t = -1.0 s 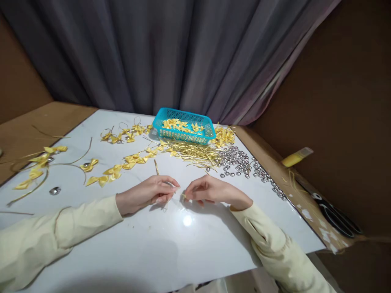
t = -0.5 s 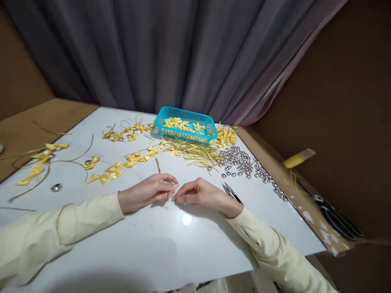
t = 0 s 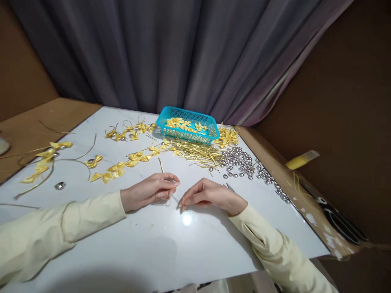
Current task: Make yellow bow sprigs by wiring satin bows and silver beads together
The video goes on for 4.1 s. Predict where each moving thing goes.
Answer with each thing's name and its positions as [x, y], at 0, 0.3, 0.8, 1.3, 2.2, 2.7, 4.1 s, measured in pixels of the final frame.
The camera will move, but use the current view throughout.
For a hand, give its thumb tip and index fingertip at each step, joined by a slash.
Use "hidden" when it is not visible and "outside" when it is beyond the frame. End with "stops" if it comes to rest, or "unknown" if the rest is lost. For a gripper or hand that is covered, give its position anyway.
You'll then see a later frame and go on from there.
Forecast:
gold wire tie: [162, 172] [163, 175] [170, 180] [170, 181] [171, 181] [171, 181] [168, 182]
left hand: [182, 184]/[179, 183] [186, 192]/[181, 194] [188, 203]/[178, 208] [188, 201]/[182, 209] [185, 201]/[181, 208] [186, 199]/[183, 208] [181, 253]/[191, 241]
right hand: [185, 203]/[179, 206] [188, 203]/[183, 206] [192, 209]/[185, 212] [193, 198]/[188, 205] [190, 201]/[184, 209] [189, 202]/[185, 210] [168, 214]/[161, 220]

